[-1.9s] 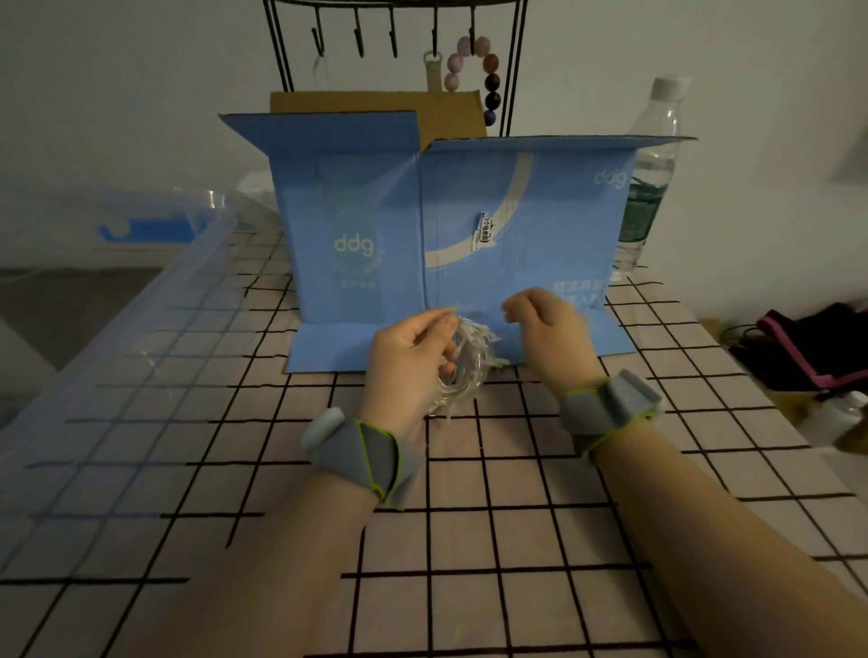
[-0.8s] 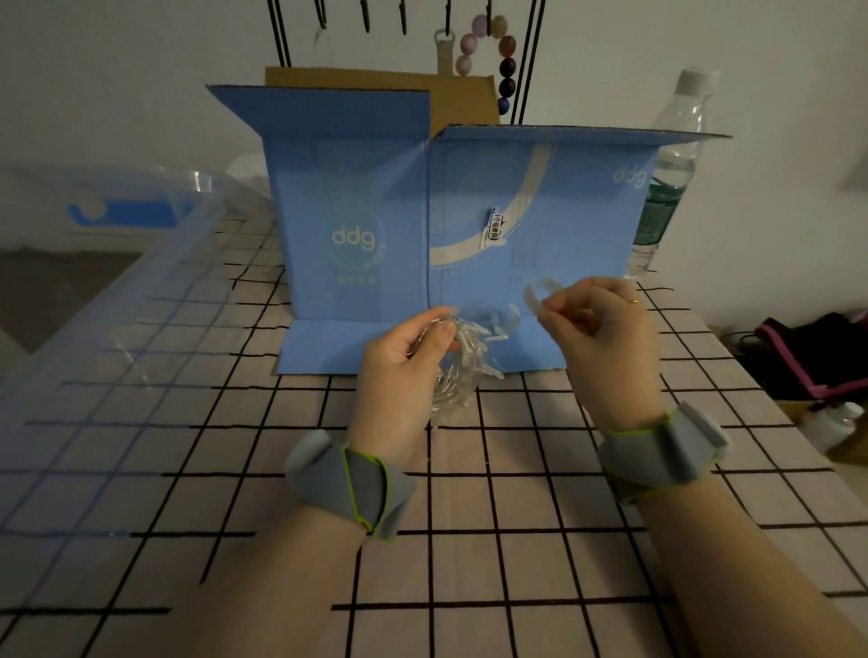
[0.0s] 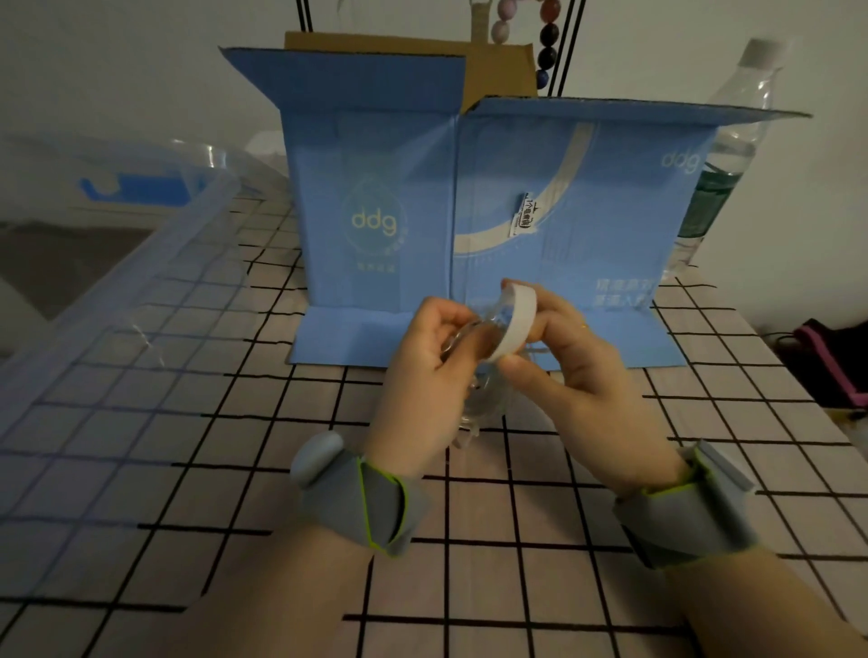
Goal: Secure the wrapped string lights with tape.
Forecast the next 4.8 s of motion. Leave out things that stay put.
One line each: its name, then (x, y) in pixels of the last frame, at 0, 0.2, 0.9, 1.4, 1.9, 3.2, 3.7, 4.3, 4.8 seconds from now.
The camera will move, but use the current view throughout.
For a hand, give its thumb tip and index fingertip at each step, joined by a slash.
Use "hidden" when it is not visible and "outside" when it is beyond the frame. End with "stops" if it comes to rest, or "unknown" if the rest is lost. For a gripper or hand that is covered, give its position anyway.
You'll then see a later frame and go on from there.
coiled clear string lights: (481, 384) (484, 383) (503, 390) (503, 387) (503, 391) (520, 402) (520, 407) (519, 412) (508, 407)
white tape strip: (515, 319) (513, 324) (513, 328) (510, 329) (521, 316) (542, 346) (539, 362) (529, 359) (521, 356)
left hand: (492, 316)/(485, 323) (477, 317)/(483, 330) (499, 316)/(506, 341) (498, 310)/(511, 336) (509, 328)/(519, 323) (536, 368)/(543, 351) (534, 368)/(545, 355) (525, 356)/(535, 345) (510, 351)/(529, 336)
right hand: (495, 358)/(488, 351) (497, 355)/(490, 342) (527, 339)/(514, 343) (506, 347)/(503, 337) (516, 339)/(503, 331) (530, 339)/(546, 355) (531, 340)/(535, 358) (517, 351)/(524, 369) (515, 371)/(506, 346)

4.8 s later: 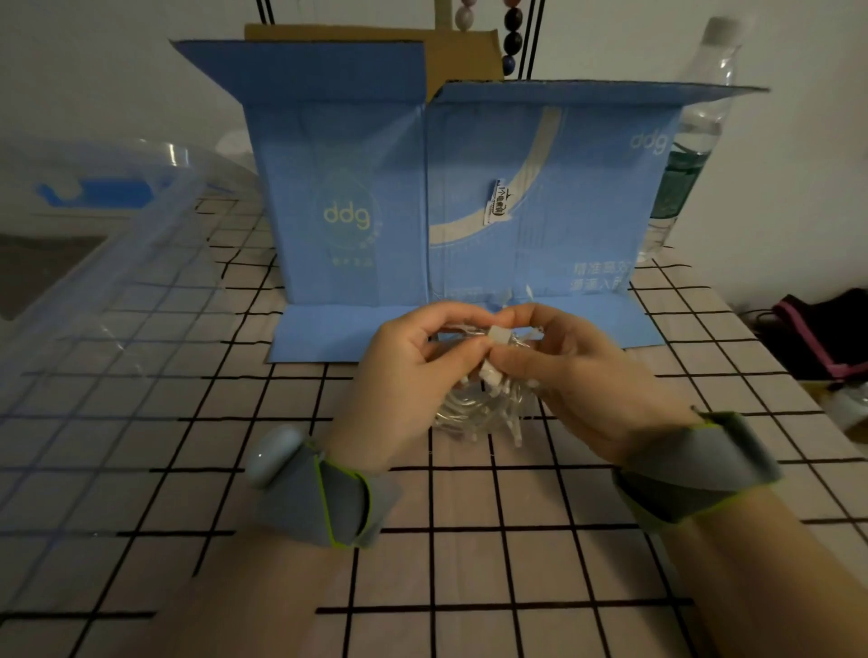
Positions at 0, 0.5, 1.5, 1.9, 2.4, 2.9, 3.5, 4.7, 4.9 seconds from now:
coiled clear string lights: (486, 393) (476, 379) (463, 376) (464, 371) (473, 378) (459, 389) (478, 315) (471, 366) (474, 356)
white tape strip: (496, 342) (482, 331) (480, 329) (474, 322) (483, 330) (487, 340) hidden hidden (502, 390)
left hand: (486, 338)/(503, 321) (475, 323)/(492, 305) (473, 324)/(484, 307) (465, 326)/(473, 301) (475, 329)/(484, 310) (475, 339)/(491, 325) (492, 318)/(490, 318) (475, 350)/(483, 369) (482, 332)/(480, 360)
right hand: (490, 357)/(481, 333) (474, 368)/(483, 303) (490, 349)/(495, 365) (472, 356)/(490, 355) (492, 328)/(489, 337) (477, 343)/(455, 344) (504, 325)/(481, 321) (475, 337)/(475, 298) (487, 333)/(493, 303)

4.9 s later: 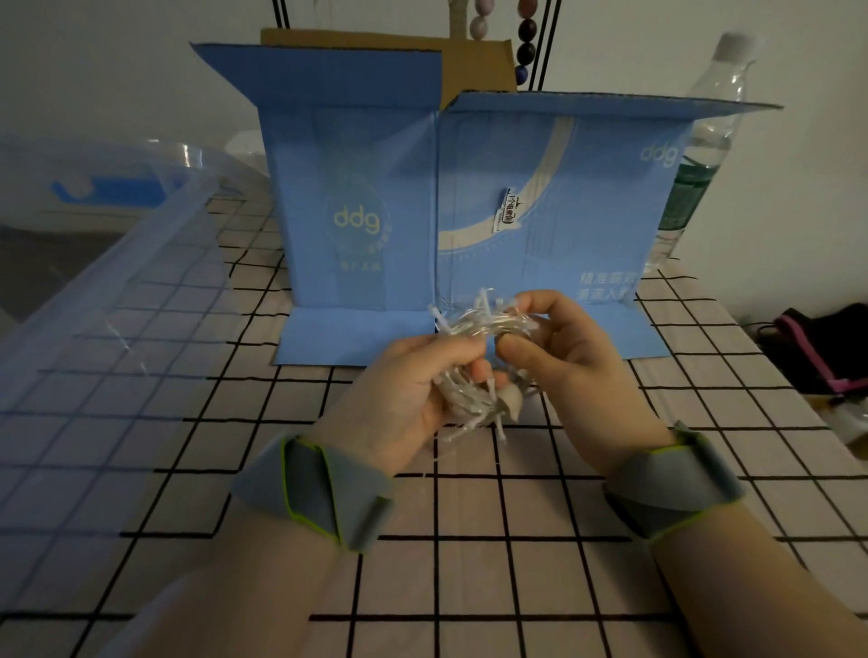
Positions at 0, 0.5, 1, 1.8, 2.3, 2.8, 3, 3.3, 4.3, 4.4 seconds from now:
coiled clear string lights: (483, 364) (468, 370) (463, 373) (440, 374) (454, 371) (461, 374) (470, 368) (477, 387) (470, 384) (470, 383)
white tape strip: (510, 399) (478, 404) (470, 405) hidden hidden hidden hidden hidden hidden hidden
white tape strip: (527, 313) (527, 313) (511, 327) (482, 347) (473, 371) (479, 366) (481, 365) (485, 362) (482, 369) (479, 375)
left hand: (491, 340)/(489, 369) (460, 311)/(454, 351) (458, 320)/(451, 360) (431, 297)/(452, 344) (456, 303)/(457, 361) (470, 311)/(483, 360) (473, 319)/(492, 355) (476, 326)/(481, 374) (471, 315)/(483, 334) (467, 316)/(483, 338)
right hand: (496, 341)/(502, 312) (525, 283)/(510, 298) (512, 327)/(503, 310) (482, 361)/(482, 335) (478, 354)/(481, 355) (480, 357)/(473, 363) (492, 341)/(487, 347) (480, 356)/(469, 359) (487, 344)/(474, 350) (484, 347)/(471, 351)

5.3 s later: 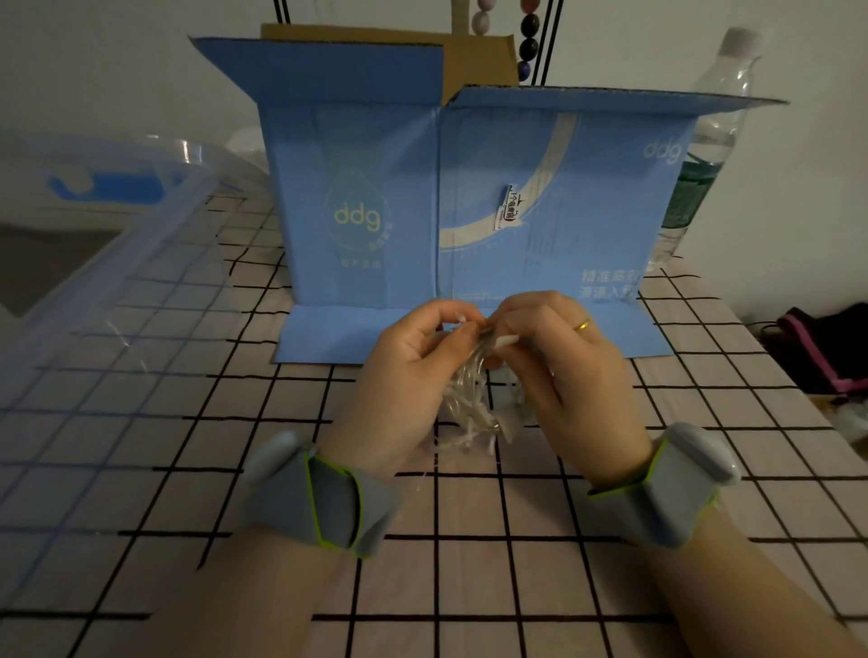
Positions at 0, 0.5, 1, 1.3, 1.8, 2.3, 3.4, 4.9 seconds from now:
coiled clear string lights: (479, 389) (481, 393) (489, 387) (500, 373) (519, 389) (489, 385) (490, 372) (486, 363)
white tape strip: (509, 419) (494, 416) hidden hidden hidden (484, 416) (493, 408) (473, 396)
white tape strip: (503, 342) (504, 349) (503, 333) (507, 335) (520, 369) (497, 342) (521, 326) (512, 316)
left hand: (480, 320)/(501, 326) (493, 336)/(490, 340) (489, 334)/(497, 341) (512, 354)/(500, 351) (528, 375)/(514, 364) (479, 353)/(492, 310) (463, 315)/(476, 340) (464, 320)/(486, 333)
right hand: (497, 329)/(494, 332) (496, 327)/(492, 344) (497, 332)/(495, 332) (489, 341)/(503, 340) (505, 338)/(511, 342) (484, 348)/(482, 350) (516, 333)/(506, 339) (510, 319)/(508, 322)

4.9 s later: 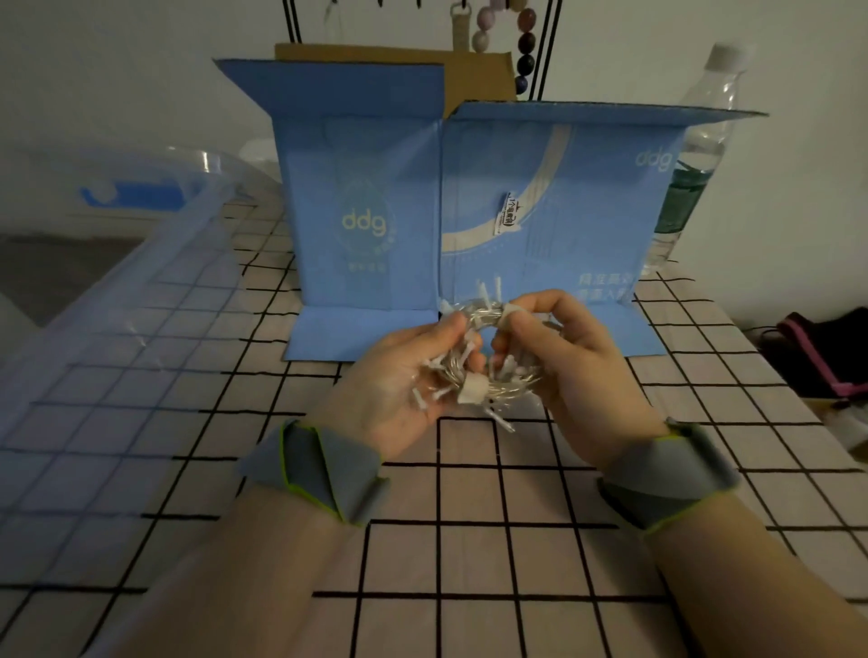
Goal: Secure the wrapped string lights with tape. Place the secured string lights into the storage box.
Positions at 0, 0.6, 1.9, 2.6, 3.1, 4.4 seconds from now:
coiled clear string lights: (486, 358) (433, 320) hidden hidden hidden (189, 424)
white tape strip: (473, 389) (391, 373) hidden hidden hidden hidden
clear storage box lid with blue handle: hidden hidden hidden (93, 163) outside outside
left hand: (464, 317)/(485, 329) (368, 249)/(377, 250) (10, 374)/outside outside outside outside
right hand: (508, 317)/(506, 320) (411, 287)/(412, 313) (66, 289)/(113, 291) (108, 148)/(137, 135) outside outside

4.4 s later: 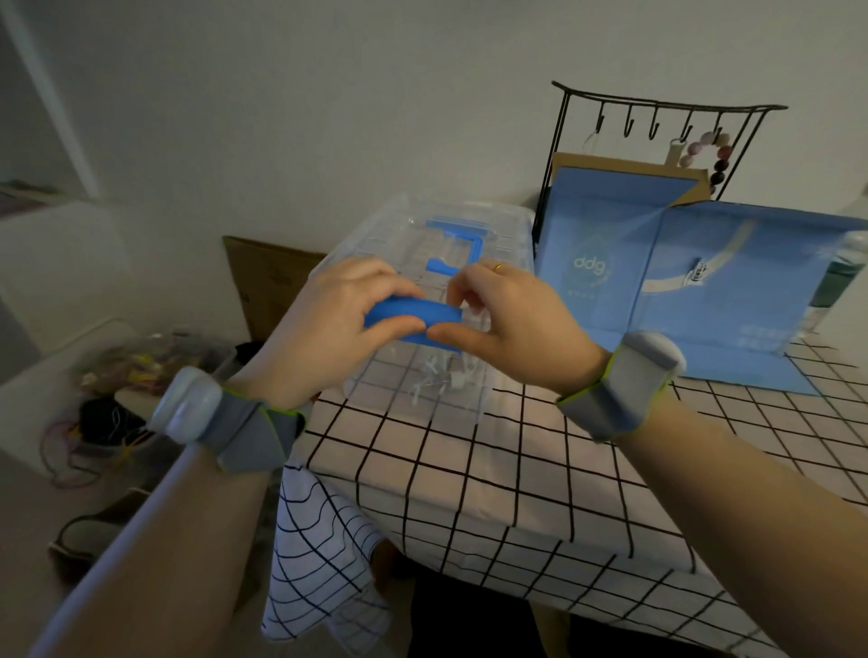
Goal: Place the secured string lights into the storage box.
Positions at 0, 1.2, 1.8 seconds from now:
clear storage box lid with blue handle: (434, 265) (436, 297) (434, 297)
left hand: (428, 318)/(420, 294) (471, 245)/(442, 228) (470, 245)/(444, 225)
right hand: (423, 331)/(450, 304) (460, 203)/(473, 217) (457, 202)/(457, 211)

